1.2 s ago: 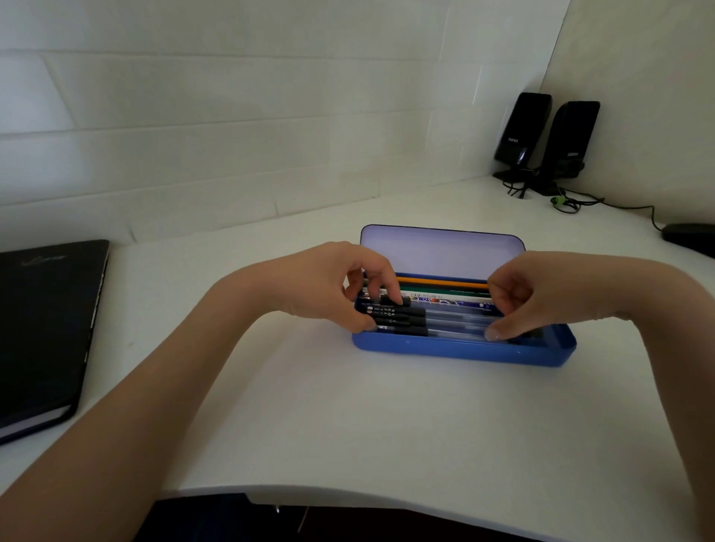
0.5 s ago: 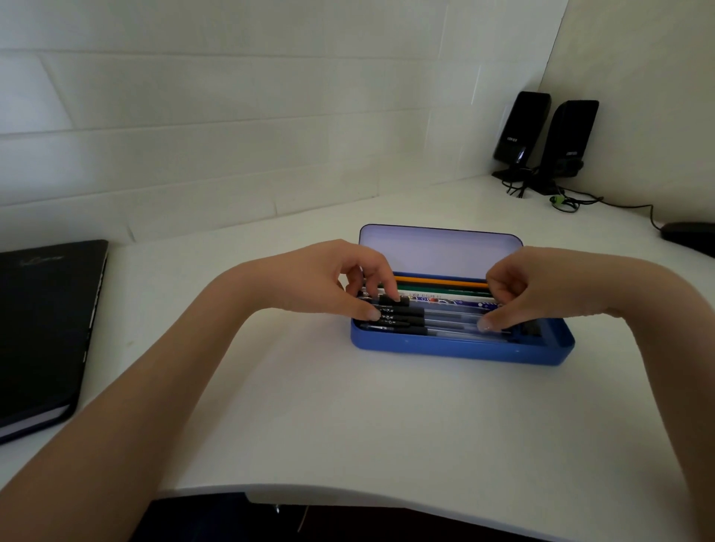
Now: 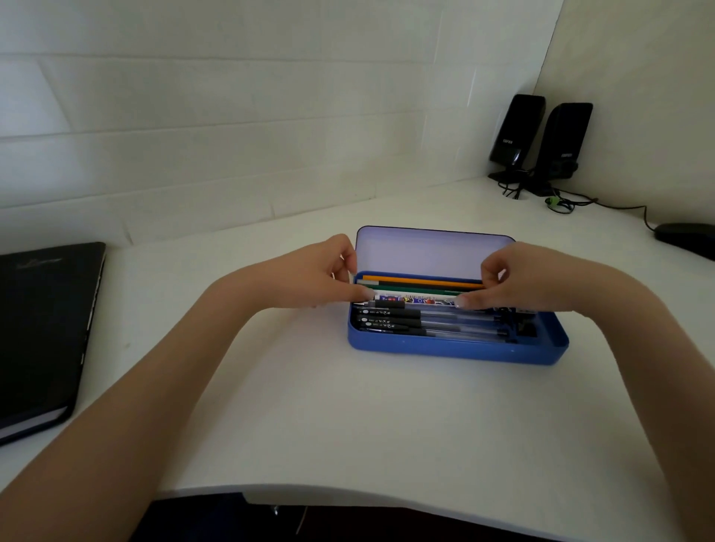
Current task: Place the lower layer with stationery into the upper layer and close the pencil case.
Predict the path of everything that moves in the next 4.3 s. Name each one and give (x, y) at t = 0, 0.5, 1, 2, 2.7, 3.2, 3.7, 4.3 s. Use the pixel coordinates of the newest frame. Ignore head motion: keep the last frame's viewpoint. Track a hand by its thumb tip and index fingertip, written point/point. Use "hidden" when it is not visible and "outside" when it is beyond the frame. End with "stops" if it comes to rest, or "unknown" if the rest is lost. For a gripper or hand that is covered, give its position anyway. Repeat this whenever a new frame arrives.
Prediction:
blue metal pencil case: (455, 312) (455, 312) (455, 312) (455, 312) (454, 305) (454, 320) (453, 319) (304, 278)
left hand: (374, 292)/(354, 276) (356, 260)/(346, 268) (365, 268)/(345, 286) (362, 279)/(350, 294) (342, 214)/(358, 241) (405, 279)/(409, 269) (423, 289)/(424, 268) (290, 297)/(288, 251)
right hand: (449, 301)/(499, 299) (468, 289)/(521, 291) (497, 309)/(545, 300) (522, 314)/(562, 308) (550, 186)/(526, 225) (443, 255)/(452, 281) (461, 252)/(485, 281) (331, 283)/(331, 244)

